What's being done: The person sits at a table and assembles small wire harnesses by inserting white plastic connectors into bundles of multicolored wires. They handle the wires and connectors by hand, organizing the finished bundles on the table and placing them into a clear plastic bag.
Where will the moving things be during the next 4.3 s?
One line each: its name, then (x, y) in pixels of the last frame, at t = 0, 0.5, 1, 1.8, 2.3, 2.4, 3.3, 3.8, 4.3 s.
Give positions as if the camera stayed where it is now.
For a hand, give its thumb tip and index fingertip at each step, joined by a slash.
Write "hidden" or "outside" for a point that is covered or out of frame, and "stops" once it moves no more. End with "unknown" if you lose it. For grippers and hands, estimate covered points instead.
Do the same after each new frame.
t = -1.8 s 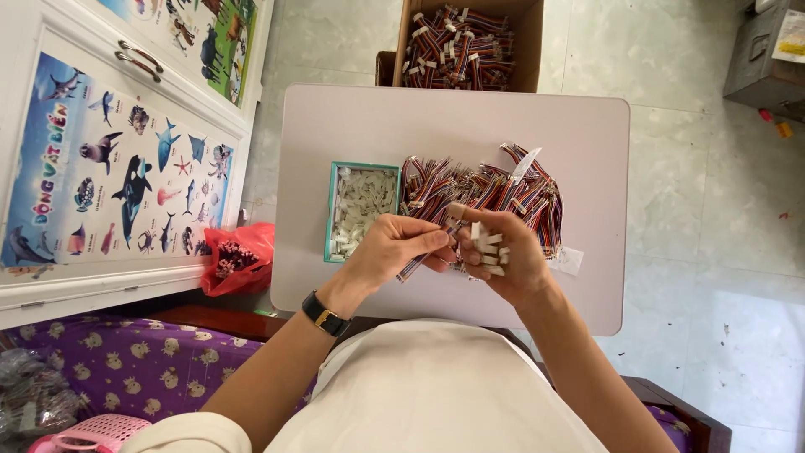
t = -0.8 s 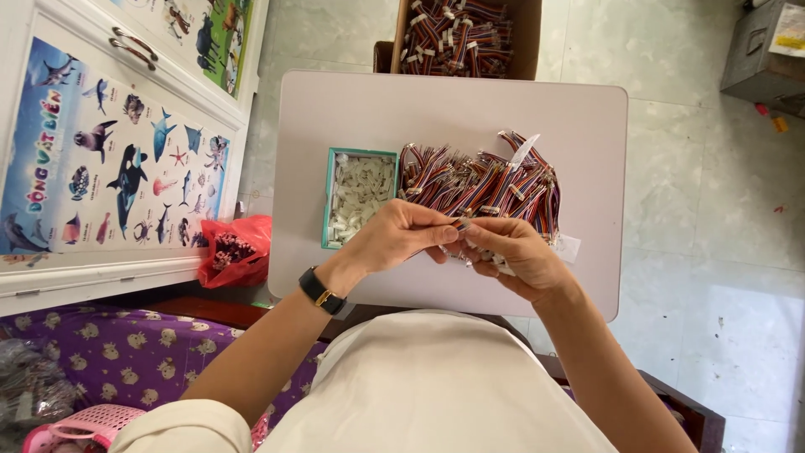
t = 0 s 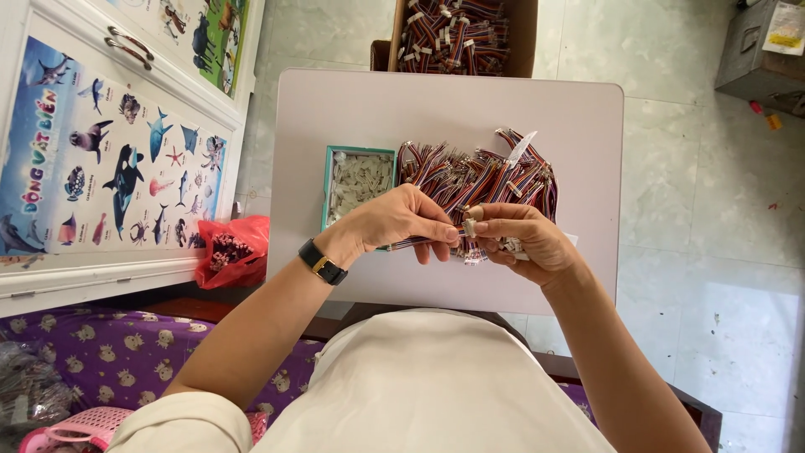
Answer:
multicolored ribbon wire: (418, 240) (419, 231) (442, 230) (441, 226) (437, 226) (434, 223) (436, 230) (431, 225) (437, 223)
handful of white plastic connectors: (511, 247) (513, 244) (507, 244) (492, 224) (487, 225) (483, 228) (480, 231) stops
left hand: (455, 237)/(456, 240) (458, 235)/(461, 233) (459, 240)/(458, 239) (451, 225)/(451, 240) (446, 232)/(444, 248) (442, 234)/(440, 249) (447, 235)/(445, 242) (441, 228)/(439, 232) (443, 231)/(438, 231)
right hand: (481, 228)/(473, 210) (481, 224)/(476, 210) (474, 226)/(473, 217) (464, 226)/(465, 215) (458, 230)/(459, 218) (457, 231)/(457, 220) (454, 233)/(456, 221) stops

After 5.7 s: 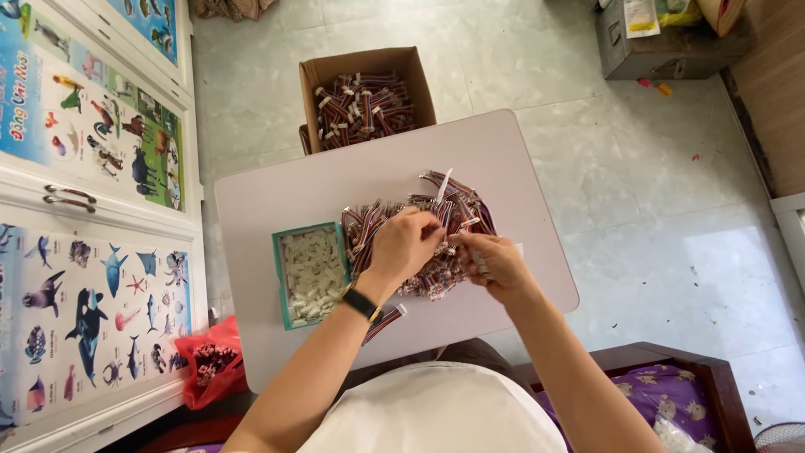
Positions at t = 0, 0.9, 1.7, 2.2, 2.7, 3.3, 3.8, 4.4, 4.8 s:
multicolored ribbon wire: (460, 226) (424, 227) (443, 267) (437, 267) (422, 282) (403, 282) (401, 284) (420, 266) (422, 263)
handful of white plastic connectors: (479, 262) (446, 281) (486, 244) (485, 243) (480, 253) (487, 258) (491, 261) (487, 261) (471, 245)
left hand: (443, 231)/(439, 229) (422, 247)/(430, 244) (457, 246)/(465, 243) (453, 251)/(460, 246) (452, 262)/(457, 261) (435, 268)/(439, 268) (433, 271)/(438, 269) (436, 272)/(438, 273) (433, 265)/(436, 275)
right hand: (461, 227)/(461, 241) (431, 251)/(425, 250) (451, 220)/(445, 226) (464, 226)/(447, 220) (456, 244)/(444, 235) (454, 253)/(440, 239) (455, 256)/(444, 244) (448, 255)/(440, 247) (446, 258)/(443, 248)

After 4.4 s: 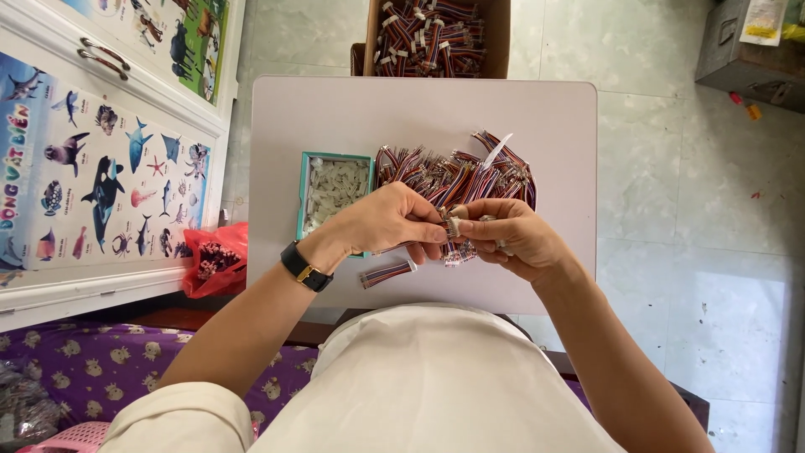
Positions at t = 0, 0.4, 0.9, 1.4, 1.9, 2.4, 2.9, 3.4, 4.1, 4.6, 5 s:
multicolored ribbon wire: (430, 229) (433, 227) (441, 219) (437, 214) (436, 213) (445, 201) (432, 210) (399, 245) (400, 252) stops
multicolored ribbon wire: hidden hidden hidden hidden hidden hidden hidden hidden (477, 189) (471, 176) (439, 204)
handful of white plastic connectors: (502, 244) (490, 222) (488, 217) (487, 217) (485, 218) (493, 233) (480, 240) (513, 228) (503, 232) (498, 235) (493, 236)
left hand: (445, 240)/(446, 241) (444, 232)/(443, 243) (447, 226)/(448, 242) (442, 221)/(440, 240) (439, 220)/(437, 239) (444, 210)/(442, 206) (437, 218)/(439, 218) (405, 248)/(402, 247) (457, 203)/(442, 219) (465, 200)/(459, 200) (440, 169)/(451, 171)
right hand: (462, 226)/(457, 215) (460, 228)/(460, 218) (457, 223)/(460, 215) (455, 221)/(458, 212) (451, 223)/(454, 214) (463, 206)/(463, 198) (452, 212)/(450, 206) (504, 180)/(484, 190) (485, 197)/(478, 202) (477, 204)/(466, 210) (453, 232)/(448, 231)

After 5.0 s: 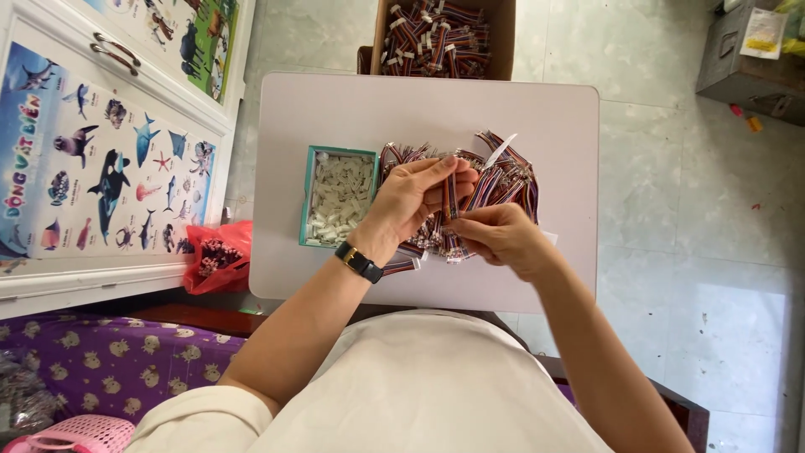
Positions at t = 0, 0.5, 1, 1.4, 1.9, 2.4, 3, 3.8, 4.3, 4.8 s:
multicolored ribbon wire: (450, 195) (446, 240) (431, 232) (431, 230) (437, 220) (421, 222) (422, 221) (446, 210) (446, 207) (404, 243)
handful of white plastic connectors: (502, 228) (496, 228) (490, 224) (489, 225) (494, 233) (510, 228) (509, 227) (495, 211) (492, 210) (540, 223)
left hand: (453, 160)/(464, 163) (475, 217)/(483, 223) (456, 209)/(461, 217) (452, 213)/(459, 221) (452, 207)/(461, 215) (455, 215)/(454, 225) (459, 217)/(459, 223) (459, 213)/(457, 223) (454, 212)/(452, 228) (407, 252)/(396, 254)
right hand: (463, 223)/(457, 223) (481, 197)/(471, 194) (490, 185)/(464, 184) (477, 197)/(462, 187) (469, 204)/(461, 195) (476, 206)/(469, 194) (479, 213)/(474, 201) (466, 209)/(466, 202) (465, 210)/(465, 203) (530, 181)/(518, 192)

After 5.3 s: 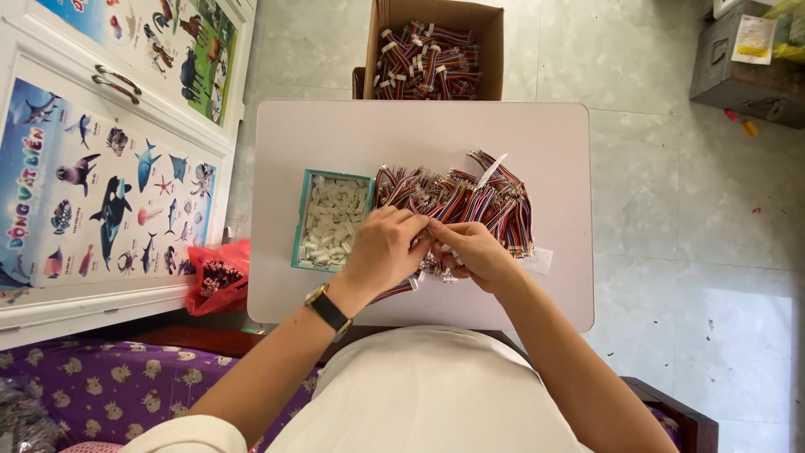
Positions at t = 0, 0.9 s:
multicolored ribbon wire: (426, 233) (439, 201)
left hand: (431, 234)/(429, 224) (441, 206)/(455, 202)
right hand: (435, 222)/(429, 242) (449, 238)/(445, 247)

